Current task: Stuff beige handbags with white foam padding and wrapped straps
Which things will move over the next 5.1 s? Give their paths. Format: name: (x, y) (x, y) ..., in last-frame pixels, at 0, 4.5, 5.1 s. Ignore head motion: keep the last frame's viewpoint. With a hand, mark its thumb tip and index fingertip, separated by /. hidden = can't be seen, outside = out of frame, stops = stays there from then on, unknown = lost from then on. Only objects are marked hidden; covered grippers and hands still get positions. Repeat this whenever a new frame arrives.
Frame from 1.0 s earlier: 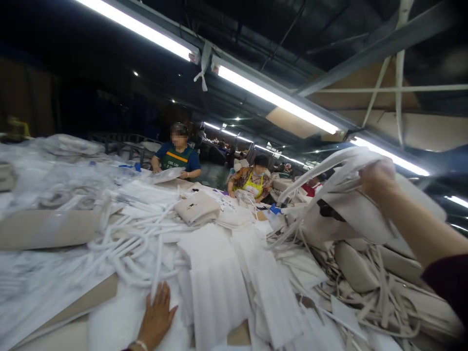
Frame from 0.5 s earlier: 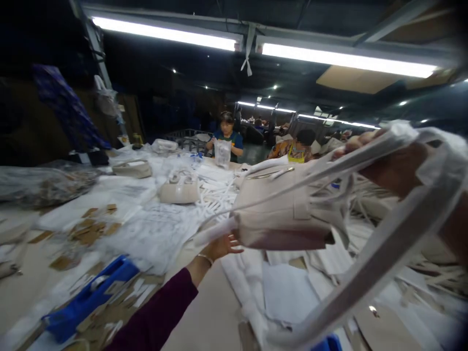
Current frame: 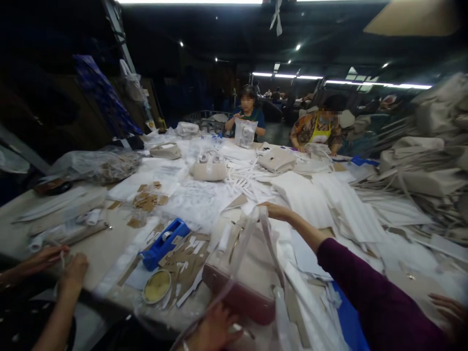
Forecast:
beige handbag with wrapped straps: (245, 268) (251, 257) (255, 251)
right hand: (257, 212)/(261, 216) (267, 240)/(270, 241) (285, 264)/(283, 264)

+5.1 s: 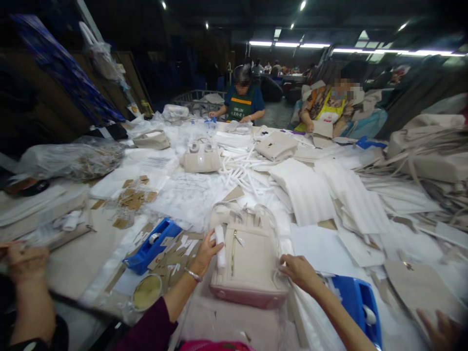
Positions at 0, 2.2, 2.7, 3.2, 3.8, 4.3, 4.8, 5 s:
beige handbag with wrapped straps: (249, 259) (253, 275) stops
white foam sheet: (305, 190) (306, 192) (309, 191) (290, 213) (252, 256) (253, 259) (251, 255) (250, 254)
right hand: (283, 268)/(280, 268) (298, 211)/(303, 203) (318, 206)/(312, 208) unknown

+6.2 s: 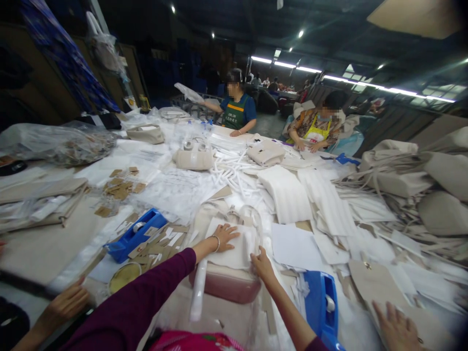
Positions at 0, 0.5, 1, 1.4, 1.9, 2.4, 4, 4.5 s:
white foam sheet: (229, 244) (229, 245) (230, 234) (225, 242) stops
left hand: (233, 248)/(240, 235) (233, 248)/(240, 234) (239, 246)/(241, 231) (284, 252)/(283, 247) (298, 266)/(298, 270) (260, 222)/(265, 225) (269, 230)/(266, 230) (244, 197)/(252, 203)
right hand: (252, 253)/(255, 246) (261, 243)/(264, 241) (267, 229)/(271, 232) (270, 211)/(272, 205) (291, 235)/(284, 223) (292, 303)/(279, 285) unknown

